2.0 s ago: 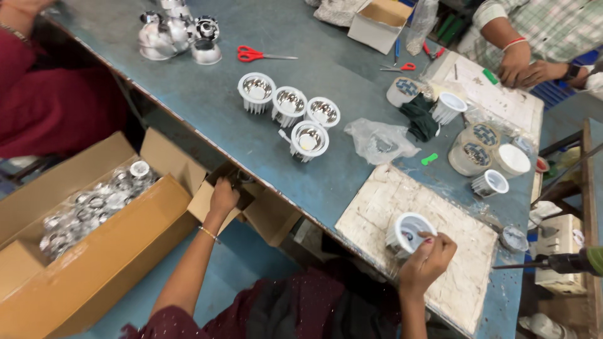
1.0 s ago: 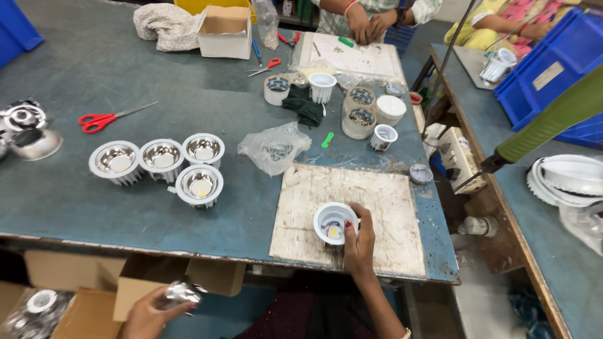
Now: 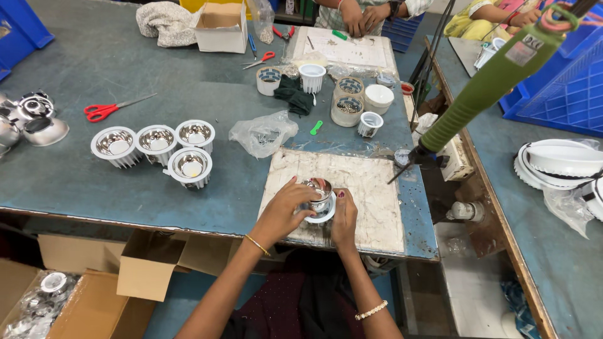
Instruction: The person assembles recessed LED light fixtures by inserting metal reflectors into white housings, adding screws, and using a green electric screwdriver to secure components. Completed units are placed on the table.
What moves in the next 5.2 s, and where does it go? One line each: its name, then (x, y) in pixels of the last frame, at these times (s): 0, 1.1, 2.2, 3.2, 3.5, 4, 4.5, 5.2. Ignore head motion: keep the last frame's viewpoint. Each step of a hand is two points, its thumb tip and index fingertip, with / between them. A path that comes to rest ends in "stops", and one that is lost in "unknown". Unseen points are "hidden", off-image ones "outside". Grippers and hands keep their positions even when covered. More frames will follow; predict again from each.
shiny metal reflector cup: (317, 193) (328, 198) hidden (318, 206) (319, 214) (320, 204) hidden hidden
left hand: (313, 216)/(317, 198) (339, 200)/(332, 182) (329, 219)/(331, 184) (305, 201)/(311, 192) (307, 211)/(312, 198) (313, 218)/(312, 203) (310, 202)/(312, 192) (301, 200)/(311, 202)
right hand: (343, 193)/(328, 194) (345, 193)/(333, 194) (351, 193)/(333, 196) (337, 207)/(331, 196) (339, 215)/(333, 203) (344, 202)/(335, 196) (388, 206)/(379, 204) (342, 216)/(335, 210)

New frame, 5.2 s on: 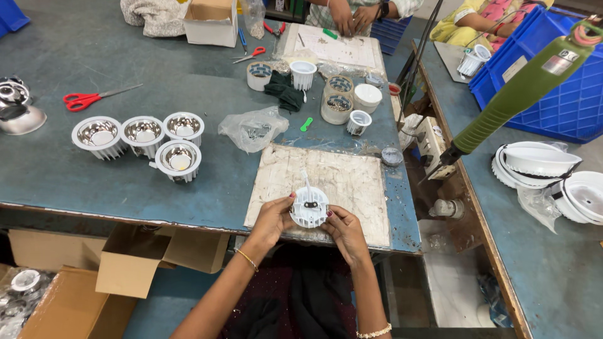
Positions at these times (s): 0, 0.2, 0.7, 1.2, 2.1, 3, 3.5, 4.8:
white finned LED housing: (309, 207) (307, 220) (313, 231) (309, 226) (314, 224) (312, 229) (311, 225) (316, 226)
left hand: (290, 197)/(299, 199) (289, 206)/(297, 208) (300, 213)/(300, 219) (295, 210)/(298, 215) (293, 209)/(291, 213) (310, 245)/(306, 208) (316, 243)/(297, 209) (316, 241)/(320, 208)
right hand: (330, 213)/(323, 207) (329, 225)/(321, 222) (336, 239)/(330, 233) (331, 232)/(323, 235) (327, 243)/(319, 243) (327, 251)/(321, 247) (335, 254)/(330, 251) (353, 209)/(356, 210)

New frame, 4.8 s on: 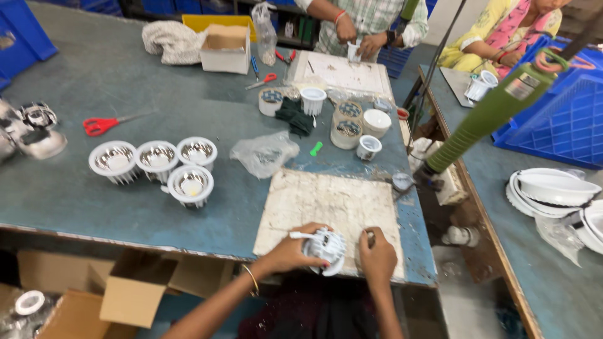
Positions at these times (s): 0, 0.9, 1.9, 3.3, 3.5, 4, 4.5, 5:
white finned LED housing: (326, 250) (351, 275) (334, 297) (339, 292) (344, 284) (349, 274) stops
left hand: (327, 266)/(330, 232) (352, 295)/(354, 255) (335, 326)/(341, 274) (340, 316)/(344, 270) (346, 308)/(350, 264) (352, 297)/(353, 254) stops
right hand: (363, 233)/(366, 233) (288, 178)/(286, 177) (354, 235)/(355, 226) (364, 303)/(364, 291) (374, 291)/(373, 282) (369, 224)/(373, 222) (430, 237)/(428, 234) (451, 224)/(449, 223)

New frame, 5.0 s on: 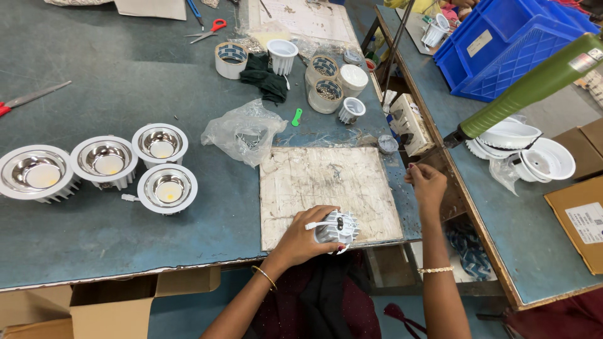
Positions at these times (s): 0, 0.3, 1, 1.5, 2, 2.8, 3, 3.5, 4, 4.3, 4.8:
green electric screwdriver: (528, 89) (528, 89) (528, 89) (528, 89) (528, 89) (528, 89) (528, 89) (528, 89) (494, 96) (496, 127) (408, 168)
left hand: (342, 250)/(336, 210) (343, 248)/(337, 208) (341, 247)/(335, 208) (340, 246)/(333, 208) (343, 242)/(320, 207) (340, 222)/(346, 202) (341, 215)/(346, 198) (341, 210)/(343, 212) (345, 208)/(346, 210) stops
right hand: (412, 165)/(409, 164) (412, 162)/(411, 163) (400, 174)/(406, 175) (384, 220)/(381, 200) (331, 242)/(345, 213) (329, 247)/(337, 218) (329, 247)/(338, 215) (347, 255)/(341, 220) (560, 103)/(508, 84) (576, 118)/(507, 113) (536, 195)/(430, 171)

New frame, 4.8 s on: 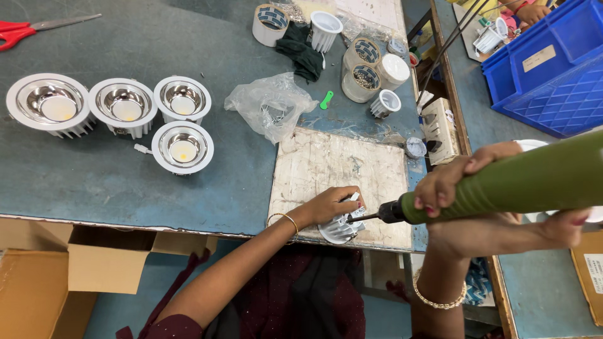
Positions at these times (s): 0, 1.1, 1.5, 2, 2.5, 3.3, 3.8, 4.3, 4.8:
white finned LED housing: (342, 222) (342, 226) (340, 229) (340, 219) (340, 221) (338, 232) (336, 223) (345, 201) (343, 202)
green electric screwdriver: (523, 181) (470, 167) (458, 161) (561, 182) (529, 152) (492, 148) (499, 152) (563, 154) outside
left hand: (359, 206)/(358, 209) (359, 209)/(360, 212) (356, 211)/(356, 213) (354, 201)/(358, 205) (353, 202)/(356, 207) (353, 212)/(355, 217) (351, 202)/(354, 208) (352, 228)/(338, 170) (347, 223)/(341, 183)
right hand: (593, 236)/(469, 184) (539, 224)/(443, 184) (507, 224)/(422, 188) (558, 207)/(460, 166) (565, 177)/(467, 153) (445, 158)/(449, 165) (433, 146)/(438, 151) (462, 124)/(464, 127) (478, 126)/(478, 126)

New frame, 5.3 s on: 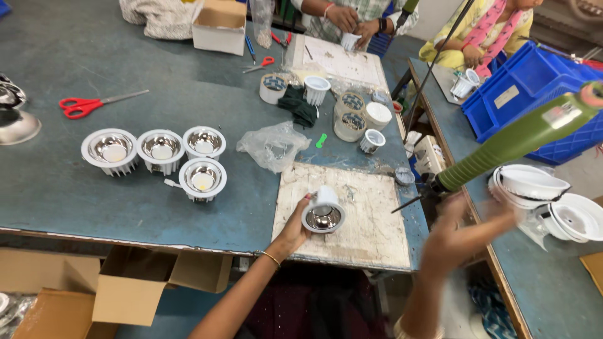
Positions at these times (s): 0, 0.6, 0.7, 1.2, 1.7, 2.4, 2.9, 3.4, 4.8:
white finned LED housing: (323, 213) (324, 216) (328, 224) (328, 236) (263, 235) (140, 204) (143, 211) (151, 212) (117, 183)
shiny metal reflector cup: (323, 218) (324, 215) (328, 223) (328, 235) (263, 234) (139, 203) (142, 210) (149, 210) (117, 179)
left hand: (304, 196)/(320, 194) (303, 197)/(330, 221) (307, 209)/(307, 244) (320, 230)/(309, 237) (242, 228)/(243, 235) (122, 214)/(127, 225) (122, 226)/(116, 247) (131, 231)/(119, 252) (92, 195)/(100, 209)
right hand: (448, 195)/(478, 186) (341, 224)/(341, 212) (346, 225)/(342, 219) (346, 230)/(345, 239) (349, 228)/(340, 230) (341, 225)/(335, 228) (335, 229)/(332, 231) (335, 227)/(332, 231) (320, 233)/(315, 237)

